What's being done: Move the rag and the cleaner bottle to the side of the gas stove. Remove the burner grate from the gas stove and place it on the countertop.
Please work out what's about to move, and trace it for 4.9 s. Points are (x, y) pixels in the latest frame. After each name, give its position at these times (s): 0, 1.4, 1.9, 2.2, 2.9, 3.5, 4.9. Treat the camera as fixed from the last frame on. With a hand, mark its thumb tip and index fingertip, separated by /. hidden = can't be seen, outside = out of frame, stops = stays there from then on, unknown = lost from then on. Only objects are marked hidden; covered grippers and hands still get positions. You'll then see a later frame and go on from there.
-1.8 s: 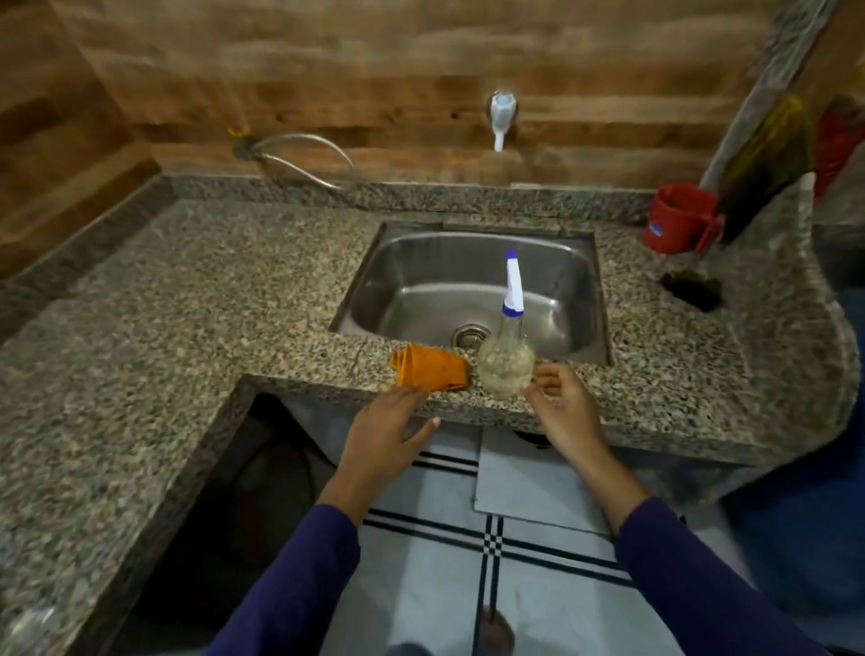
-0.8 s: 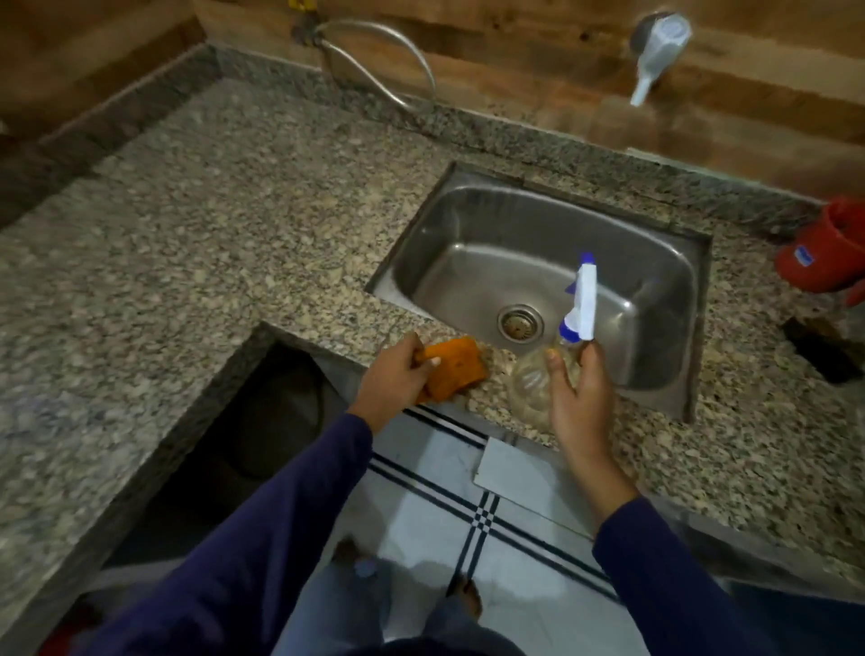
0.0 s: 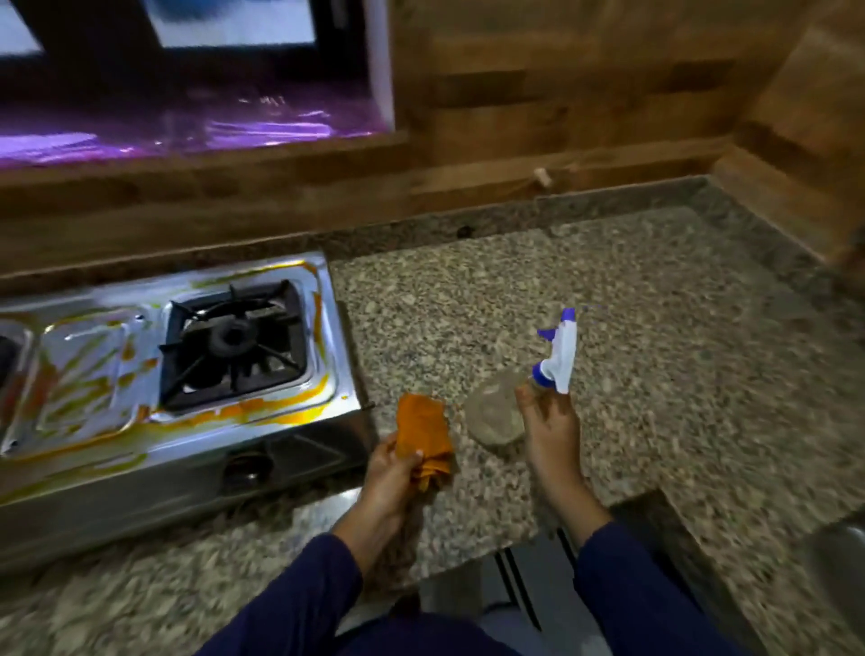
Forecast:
clear spray bottle with white and blue nozzle: (519, 394) (493, 384) stops
black square burner grate: (232, 345) (232, 345) (232, 345) (232, 345) (239, 340) (215, 314) outside
black square burner grate: (7, 363) (7, 363) (7, 363) (7, 363) (7, 363) outside outside
left hand: (422, 456)/(413, 441) (433, 494)/(438, 463) (278, 532)/(252, 475) (209, 515)/(189, 462) (167, 513)/(176, 459) outside outside
right hand: (523, 388)/(527, 377) (447, 453)/(445, 433) (395, 460)/(409, 437) (365, 401)/(370, 382) (281, 354)/(285, 356) (236, 334)/(243, 330) outside

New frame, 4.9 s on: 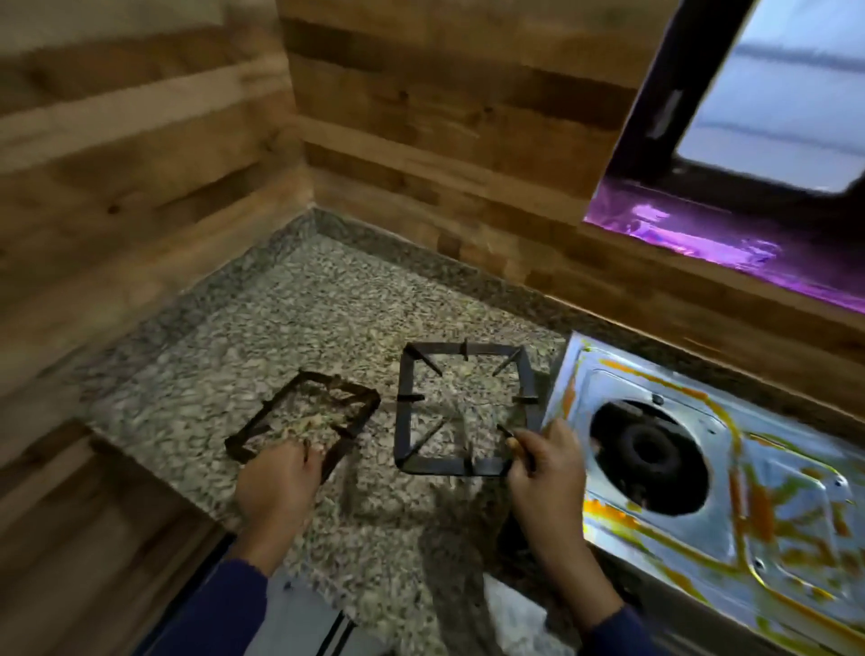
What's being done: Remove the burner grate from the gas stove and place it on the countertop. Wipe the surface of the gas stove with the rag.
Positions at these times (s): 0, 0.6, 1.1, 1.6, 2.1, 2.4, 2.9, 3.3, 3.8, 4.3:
black square burner grate: (466, 408) (428, 439) (420, 435) (422, 428) stops
black square burner grate: (304, 425) (298, 413) (291, 409) (325, 411) stops
left hand: (313, 441)/(302, 473) (305, 438)/(303, 464) (362, 434)/(352, 417) (769, 613)/(778, 586) outside outside outside outside outside outside
right hand: (521, 456)/(512, 443) (453, 484)/(446, 477) (450, 454)/(447, 415) (861, 626)/(861, 573) outside outside outside outside outside outside

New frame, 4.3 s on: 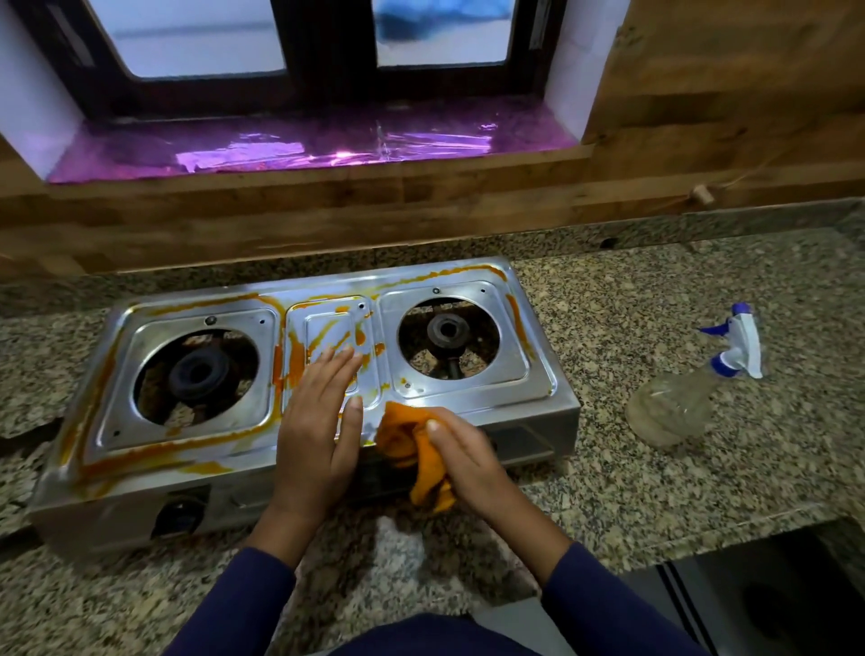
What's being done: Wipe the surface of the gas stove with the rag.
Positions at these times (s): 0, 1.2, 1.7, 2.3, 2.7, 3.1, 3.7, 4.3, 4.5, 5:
orange rag: (415, 450) (483, 271) (416, 257) (449, 258) (347, 277) (340, 366) (298, 309) (235, 381) (254, 415) (224, 370)
left hand: (358, 394)/(360, 356) (470, 414)/(465, 381) (470, 417)/(464, 380) (471, 419)/(465, 383) (459, 438)/(450, 398) (296, 485)/(281, 440) (260, 476)/(254, 438) (262, 483)/(251, 438) (255, 483)/(248, 438) (232, 484)/(226, 440)
right hand: (427, 420)/(408, 416) (482, 284)/(498, 257) (415, 273)/(423, 247) (445, 272)/(456, 243) (362, 293)/(355, 260) (386, 381)/(352, 355) (321, 321)/(343, 284) (298, 381)/(264, 364) (320, 416)/(290, 391) (255, 382)/(276, 342)

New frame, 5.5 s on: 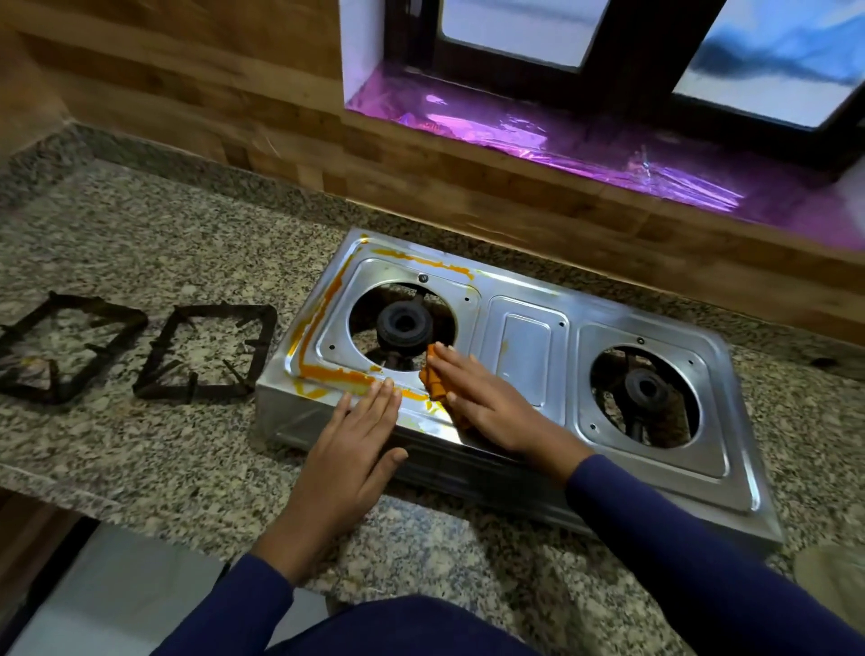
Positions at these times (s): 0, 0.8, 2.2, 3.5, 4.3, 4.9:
orange rag: (434, 376) (376, 387) (327, 299) (446, 255) (334, 250) (515, 301)
left hand: (406, 440)/(399, 389) (378, 382)/(366, 337) (319, 287)/(330, 252) (297, 324)/(301, 294) stops
right hand: (448, 393)/(432, 355) (450, 353)/(446, 327) (424, 354)/(420, 331) (438, 262)/(459, 261) (342, 268)/(342, 246) (520, 284)/(523, 283)

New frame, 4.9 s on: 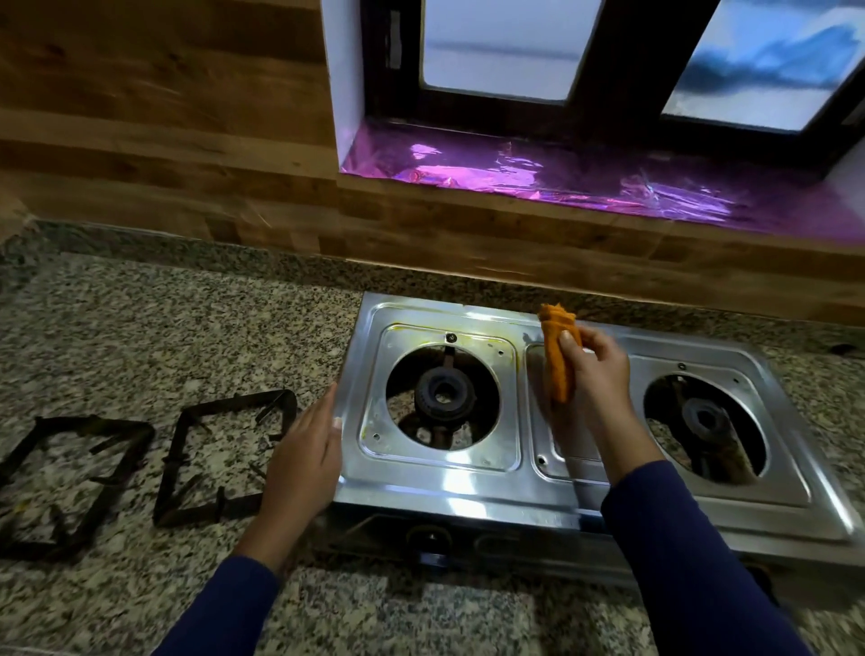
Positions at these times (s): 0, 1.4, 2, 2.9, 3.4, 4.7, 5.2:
orange rag: (558, 352) (532, 327) (526, 330) (414, 310) (508, 322) (316, 449) (466, 490)
left hand: (338, 419)/(334, 382) (347, 400)/(340, 367) (348, 400)/(341, 364) (339, 386)/(322, 354) (342, 389)/(330, 358) (226, 413)/(291, 395) (302, 411)/(345, 394)
right hand: (561, 335)/(562, 331) (521, 340)/(550, 315) (520, 340)/(548, 313) (412, 335)/(419, 299) (496, 342)/(514, 322) (332, 482)/(327, 441) (485, 518)/(468, 475)

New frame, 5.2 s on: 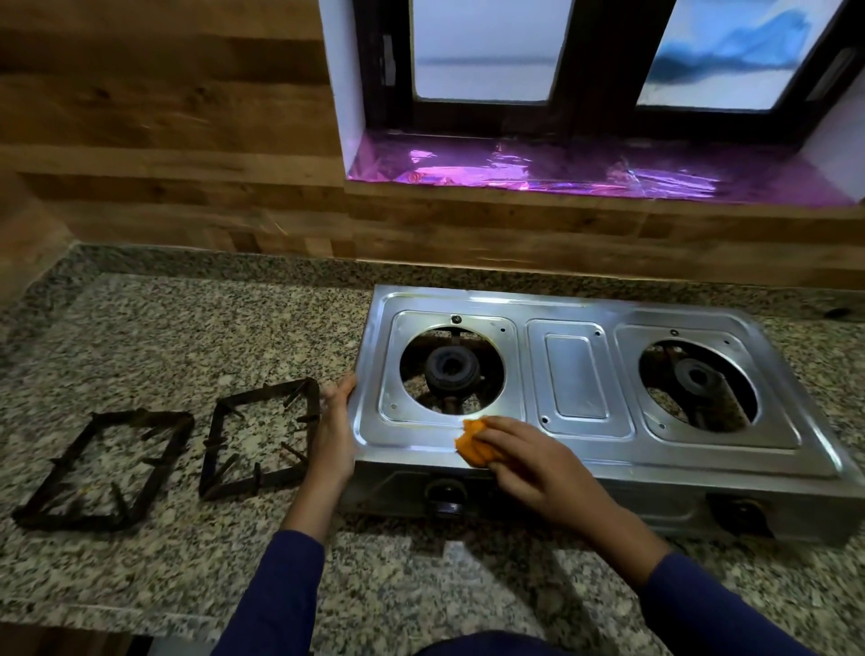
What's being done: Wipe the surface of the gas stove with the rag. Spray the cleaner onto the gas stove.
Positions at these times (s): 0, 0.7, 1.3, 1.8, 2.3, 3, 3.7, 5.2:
orange rag: (476, 444) (461, 425) (497, 414) (493, 320) (540, 322) (579, 434) outside outside
left hand: (328, 376)/(363, 369) (416, 398)/(392, 378) (485, 418)/(466, 398) (478, 424)/(464, 402) (547, 388)/(533, 360) (551, 390)/(531, 372) (786, 468)/(764, 430) outside/(859, 470)
right hand: (494, 467)/(477, 431) (485, 452)/(473, 416) (524, 431)/(507, 398) (503, 342)/(501, 311) (553, 339)/(547, 313) (614, 456)/(597, 420) outside outside

